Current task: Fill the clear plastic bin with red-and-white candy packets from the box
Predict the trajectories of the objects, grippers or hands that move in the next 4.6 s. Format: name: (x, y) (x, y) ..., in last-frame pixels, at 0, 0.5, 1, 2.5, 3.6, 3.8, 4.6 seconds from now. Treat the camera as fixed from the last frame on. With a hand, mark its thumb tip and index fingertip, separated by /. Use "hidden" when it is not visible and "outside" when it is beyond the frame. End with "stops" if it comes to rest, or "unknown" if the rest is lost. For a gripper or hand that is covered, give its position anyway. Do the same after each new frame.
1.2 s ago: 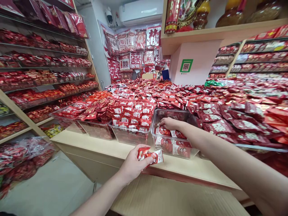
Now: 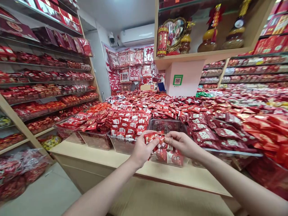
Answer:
handful of red-and-white candy packets: (155, 140) (145, 136) (152, 142) (152, 144) (147, 141) (147, 142) (150, 147)
red-and-white candy packet: hidden hidden hidden hidden (157, 138) (158, 139) (159, 119)
left hand: (159, 139)/(155, 133) (151, 131)/(149, 127) (159, 144)/(158, 139) (159, 145)/(157, 140) (156, 144)/(150, 134) (155, 143)/(151, 137) (156, 148)/(155, 145)
right hand: (165, 140)/(165, 145) (157, 130)/(158, 129) (159, 128)/(157, 122) (157, 134)/(157, 130) (160, 137)/(162, 138) (158, 142)/(159, 135) (159, 124)/(160, 117)

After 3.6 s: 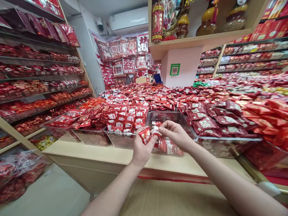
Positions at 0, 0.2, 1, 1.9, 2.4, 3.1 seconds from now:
handful of red-and-white candy packets: (146, 134) (146, 135) (150, 141) (149, 141) (148, 141) (151, 135)
red-and-white candy packet: (156, 130) (157, 131) (157, 111) (157, 127) (157, 128) hidden
left hand: (156, 136)/(148, 128) (155, 137)/(150, 130) (156, 141)/(154, 138) (154, 143)/(154, 137) (153, 143)/(153, 138) (155, 141)/(146, 127)
right hand: (160, 130)/(161, 130) (158, 135)/(158, 128) (157, 116)/(157, 109) (157, 124)/(157, 123) (154, 125)/(155, 122) (155, 133)/(157, 136)

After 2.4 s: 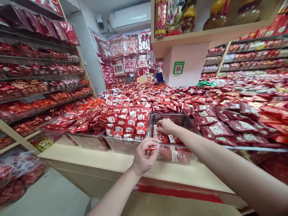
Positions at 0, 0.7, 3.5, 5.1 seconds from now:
handful of red-and-white candy packets: (152, 149) (155, 143) hidden hidden
left hand: (156, 151)/(157, 146) (160, 151)/(150, 133) (159, 159)/(163, 143) (161, 158)/(158, 138)
right hand: (157, 129)/(158, 125) (160, 141)/(162, 144) (179, 125)/(179, 122) (184, 129)/(185, 129)

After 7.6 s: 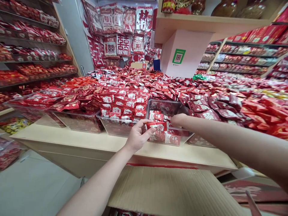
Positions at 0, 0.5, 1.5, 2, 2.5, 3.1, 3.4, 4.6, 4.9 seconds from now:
right hand: (180, 130)/(177, 129) (173, 122)/(173, 121) (168, 120)/(168, 119) (181, 134)/(179, 133) (169, 119)/(168, 117) (167, 119)/(165, 115) (166, 119)/(166, 115) unknown

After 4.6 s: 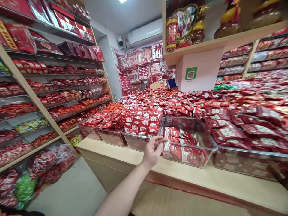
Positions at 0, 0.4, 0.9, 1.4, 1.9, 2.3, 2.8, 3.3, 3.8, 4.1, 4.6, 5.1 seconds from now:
red candy packet with white label: hidden hidden hidden hidden (168, 135) (166, 142) (163, 137) (189, 125) (189, 135) (187, 135) (186, 134) hidden
left hand: (164, 143)/(162, 139) (164, 144)/(163, 139) (165, 143)/(164, 137) (164, 144)/(164, 138) (165, 144)/(163, 133) (166, 144)/(166, 143) (165, 143)/(168, 142) (171, 156)/(169, 141) (169, 157)/(169, 142) stops

